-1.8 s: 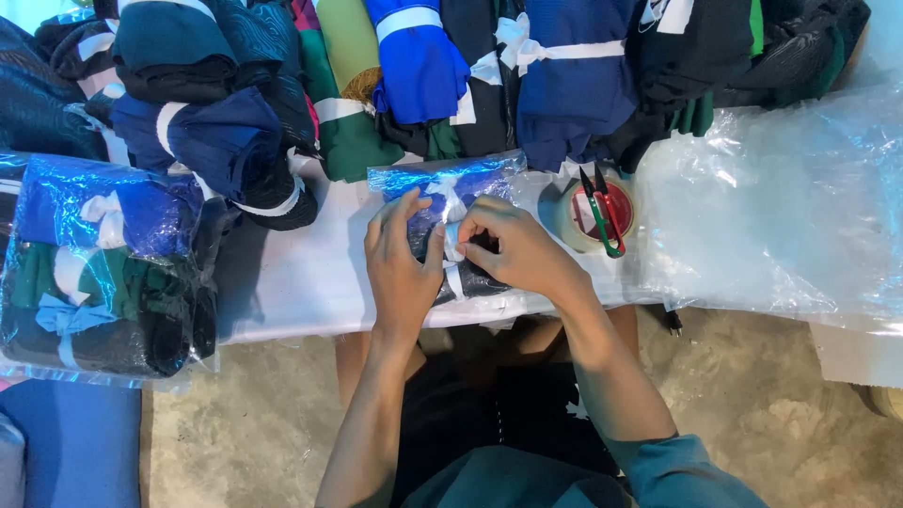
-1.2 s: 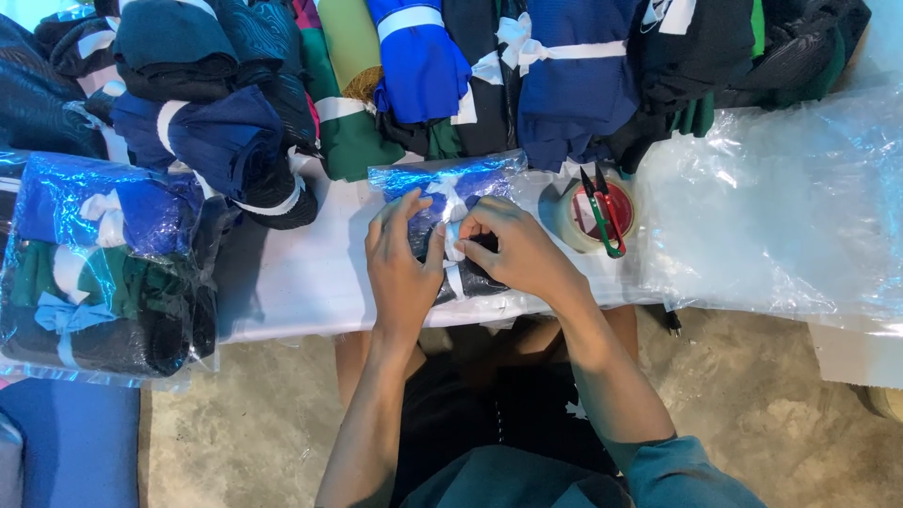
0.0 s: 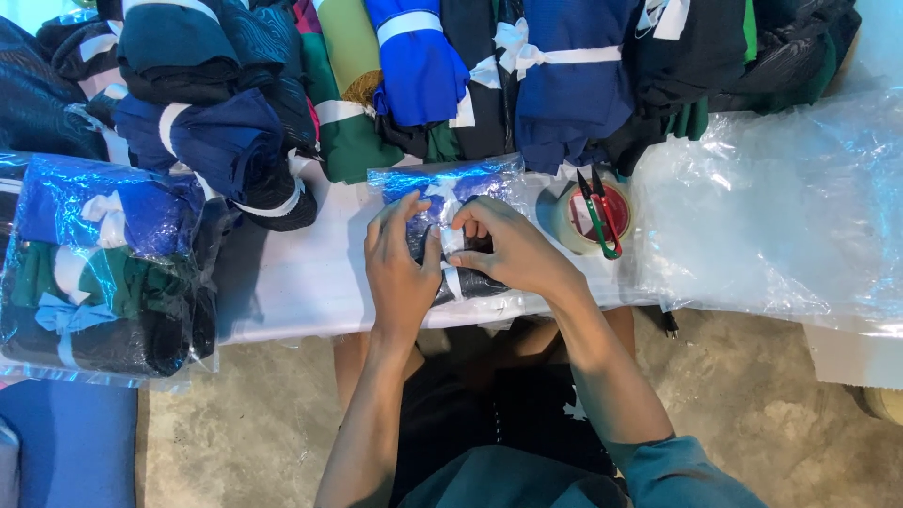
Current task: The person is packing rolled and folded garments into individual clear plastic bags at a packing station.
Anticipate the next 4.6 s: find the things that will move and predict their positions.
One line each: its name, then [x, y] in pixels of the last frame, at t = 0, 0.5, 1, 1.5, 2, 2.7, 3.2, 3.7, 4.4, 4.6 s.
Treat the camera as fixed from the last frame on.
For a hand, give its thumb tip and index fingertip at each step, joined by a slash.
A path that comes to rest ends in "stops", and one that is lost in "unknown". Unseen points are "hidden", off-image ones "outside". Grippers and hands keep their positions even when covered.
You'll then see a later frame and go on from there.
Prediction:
bagged blue and black garment rolls: [449, 231] [451, 232] [449, 235] [444, 231] [431, 218] [465, 188] [441, 218] stops
left hand: [433, 231]/[422, 195] [428, 230]/[407, 191] [413, 220]/[350, 196] [426, 241]/[382, 181] [437, 203]/[374, 172] [444, 191]/[412, 163] [399, 207]/[358, 189] [380, 194]/[367, 178] [382, 178]/[390, 186] [375, 184]/[375, 180]
right hand: [455, 262]/[455, 232] [492, 221]/[475, 217] [495, 226]/[509, 171] [500, 219]/[526, 162] [452, 259]/[485, 180] [493, 255]/[493, 191] [484, 212]/[505, 181] [486, 189]/[484, 175] [498, 171]/[484, 171] [490, 177]/[503, 174]

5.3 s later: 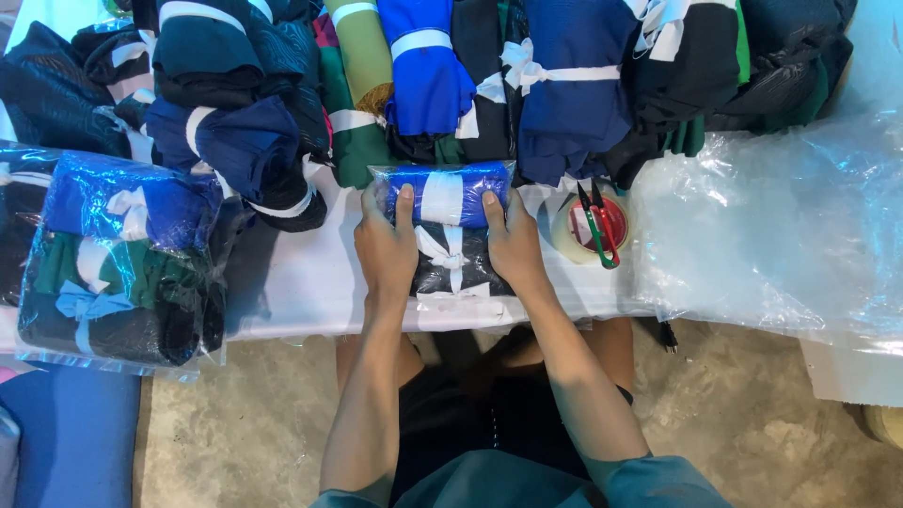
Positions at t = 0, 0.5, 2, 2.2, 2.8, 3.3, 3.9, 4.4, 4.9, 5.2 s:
bagged blue and black garment rolls: [447, 233] [448, 232] [326, 276] [327, 272] [323, 257] [322, 258] [320, 261] [318, 264] [322, 263] [326, 264]
left hand: [406, 185]/[379, 184] [401, 182]/[375, 177] [240, 239]/[221, 236] [238, 229]/[223, 229] [235, 203]/[220, 201] [242, 208]/[213, 191] [280, 216]/[247, 190] [271, 221]/[247, 189] [283, 225]/[244, 192] [286, 229]/[248, 192]
right hand: [486, 188]/[484, 193] [486, 184]/[507, 187] [301, 252]/[325, 244] [300, 239]/[325, 238] [295, 217]/[315, 214] [298, 225]/[293, 179] [307, 232]/[299, 180] [295, 231]/[291, 185] [293, 235]/[295, 181] [297, 237]/[298, 189]

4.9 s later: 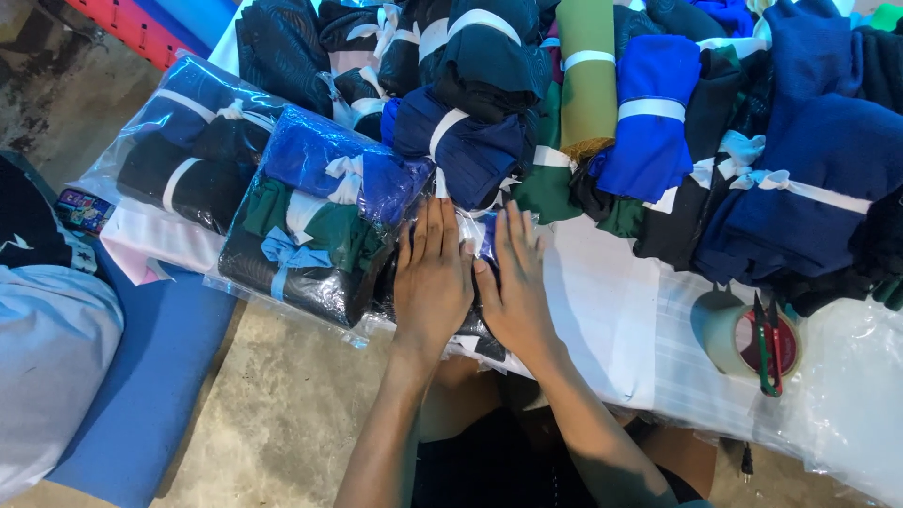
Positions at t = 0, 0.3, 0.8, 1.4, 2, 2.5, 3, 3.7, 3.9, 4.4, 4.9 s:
bagged blue and black garment rolls: [463, 279] [464, 281] [461, 279] [437, 269] stops
clear plastic bag: hidden hidden hidden hidden hidden hidden hidden outside outside [768, 309] [675, 309]
clear plastic bag: hidden hidden hidden hidden hidden outside outside outside outside outside [776, 323]
left hand: [470, 245]/[448, 202] [468, 248]/[448, 202] [468, 248]/[449, 206] [546, 260]/[545, 236] [718, 326]/[718, 314] [877, 370]/outside [896, 350]/outside outside [822, 301]/[835, 282] [622, 273]/[631, 245] [624, 283]/[630, 259]
right hand: [479, 258]/[498, 208] [479, 260]/[492, 214] [480, 261]/[493, 215] [599, 283]/[614, 241] [746, 343]/[744, 312] outside [834, 394]/[885, 370] [866, 369]/outside [767, 343]/[836, 300] [624, 318]/[655, 267] [605, 322]/[600, 286]

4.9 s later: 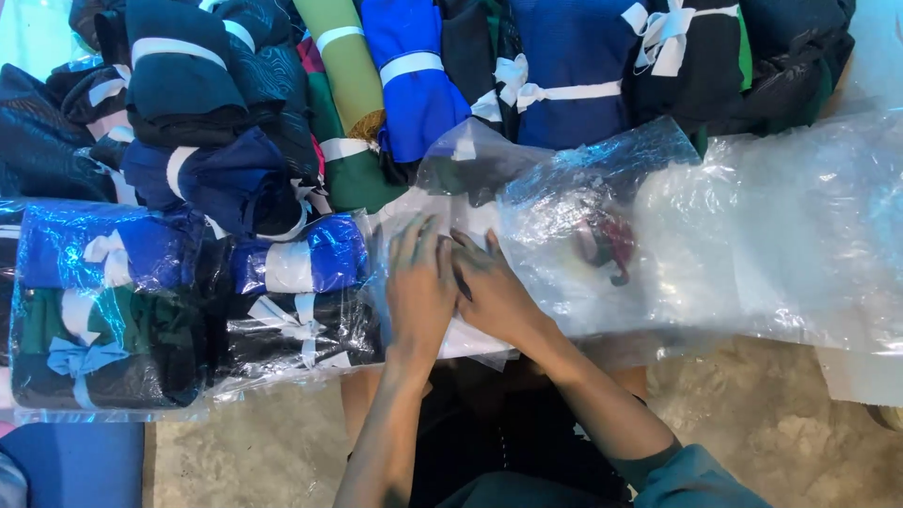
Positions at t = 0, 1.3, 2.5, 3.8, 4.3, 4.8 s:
clear plastic bag: [501, 247] [493, 262] [487, 272] [495, 270] [485, 270] [475, 273]
clear plastic bag: [564, 229] [572, 262] [545, 251] [567, 236] [551, 224] [539, 203]
left hand: [445, 242]/[441, 217] [445, 239]/[454, 197] [455, 223]/[424, 213] [477, 210]/[488, 202] [462, 206]/[443, 179] [500, 212]/[501, 202]
right hand: [448, 284]/[431, 253] [470, 248]/[483, 203] [465, 261]/[488, 294] [488, 308]/[471, 279] [513, 286]/[509, 251] [603, 287]/[602, 336]

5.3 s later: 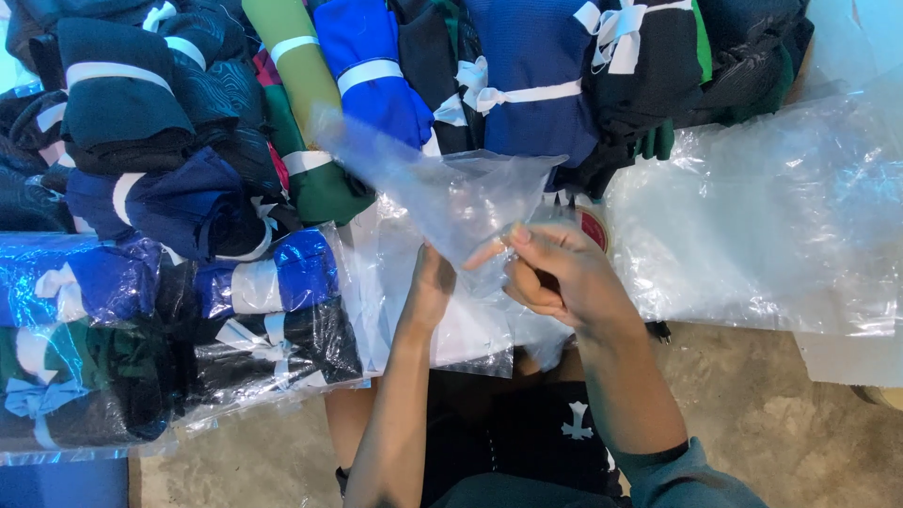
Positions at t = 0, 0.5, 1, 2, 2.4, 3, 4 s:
clear plastic bag: [444, 275] [445, 274] [445, 275] [444, 257] stops
clear plastic bag: [459, 205] [524, 157] [474, 182] [530, 182] [556, 172] [852, 167] [815, 192]
left hand: [439, 229]/[468, 198] [408, 238]/[426, 232] [403, 225]/[411, 237] [413, 225]/[408, 226] [402, 228]/[401, 231] [664, 155]/[669, 137] [703, 252]/[724, 205]
right hand: [507, 215]/[535, 294] [600, 181]/[557, 215] [549, 187]/[511, 172] [565, 229]/[568, 212] [574, 233]/[573, 221] [796, 232]/[795, 221] [779, 224]/[833, 213]

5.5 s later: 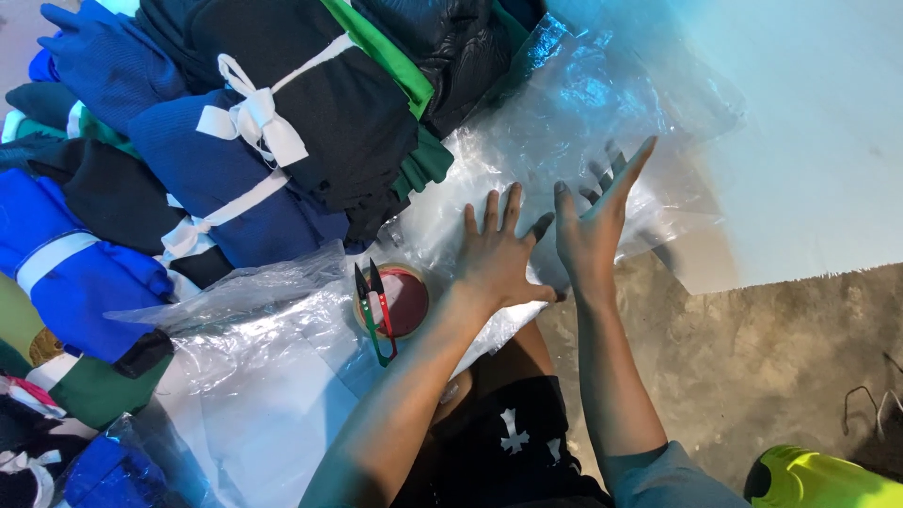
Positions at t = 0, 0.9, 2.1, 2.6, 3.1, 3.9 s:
clear plastic bag: [268, 370] [268, 370] [268, 370] [290, 391] [298, 395] [288, 401]
clear plastic bag: [571, 176] [568, 170] [577, 158] stops
left hand: [555, 293]/[543, 225] [504, 243]/[494, 187] [411, 258]/[396, 214] [269, 406]/[219, 373] [276, 418]/[206, 392] [268, 411]/[231, 372]
right hand: [560, 184]/[653, 138] [519, 200]/[532, 170] [415, 249]/[396, 225] [259, 415]/[239, 394] [273, 419]/[229, 390] [230, 395]/[158, 363]

